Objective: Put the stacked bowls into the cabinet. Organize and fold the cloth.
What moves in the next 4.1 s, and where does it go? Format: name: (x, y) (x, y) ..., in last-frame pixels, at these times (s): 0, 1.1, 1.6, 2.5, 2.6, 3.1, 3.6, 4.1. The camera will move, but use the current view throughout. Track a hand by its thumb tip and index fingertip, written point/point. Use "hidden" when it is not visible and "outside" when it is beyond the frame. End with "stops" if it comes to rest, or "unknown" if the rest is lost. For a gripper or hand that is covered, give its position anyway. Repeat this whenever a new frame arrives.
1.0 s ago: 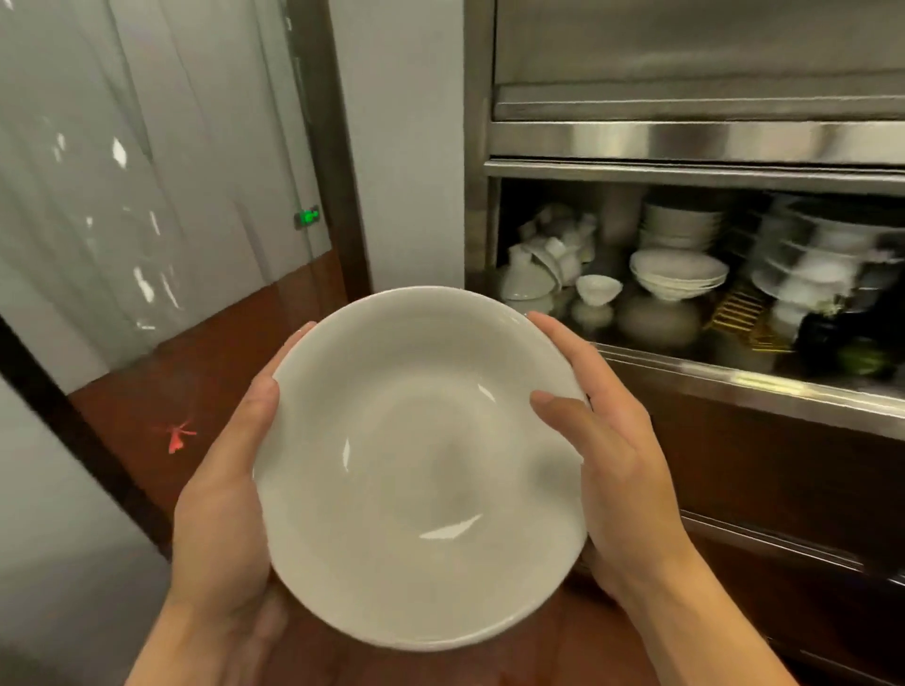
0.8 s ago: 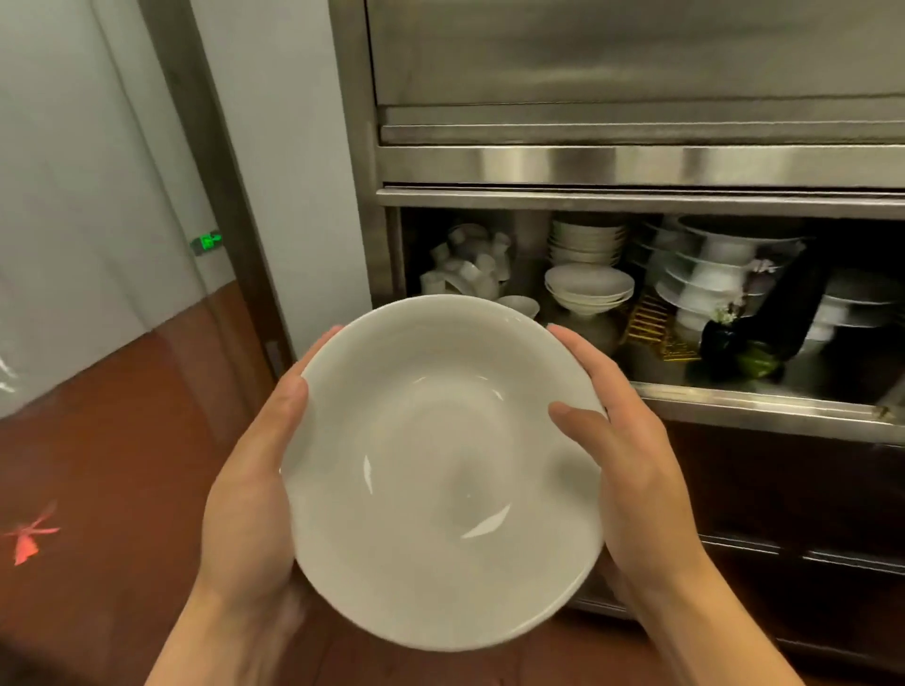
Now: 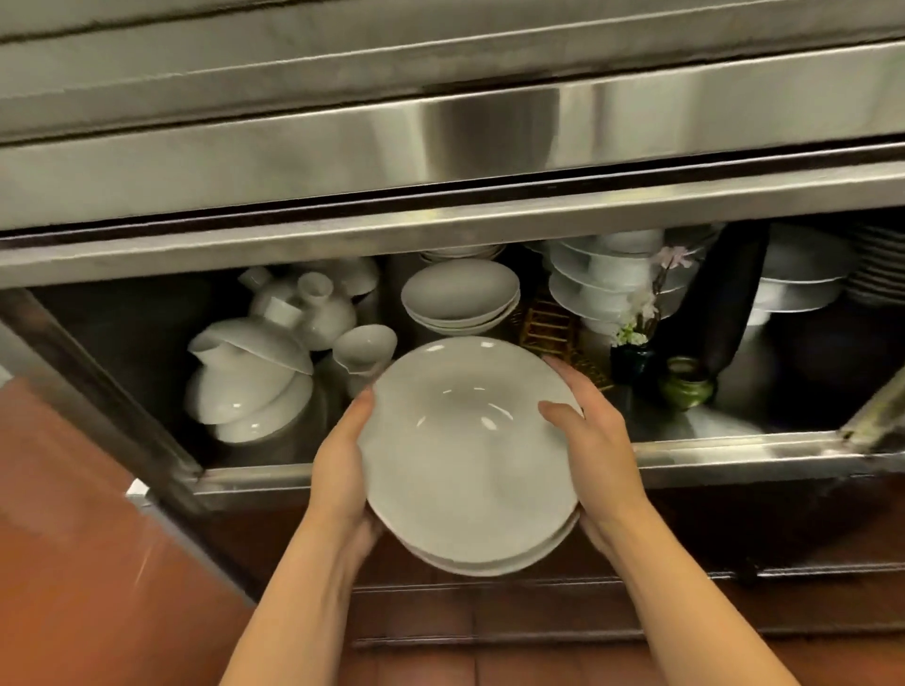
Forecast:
stack of white bowls: (471, 453) (473, 380) (457, 368) hidden hidden hidden hidden hidden
left hand: (375, 389)/(411, 377) (409, 337)/(430, 329) (256, 339)/(284, 309) unknown
right hand: (542, 409)/(533, 358) (519, 345)/(521, 320) (479, 312)/(464, 287) unknown

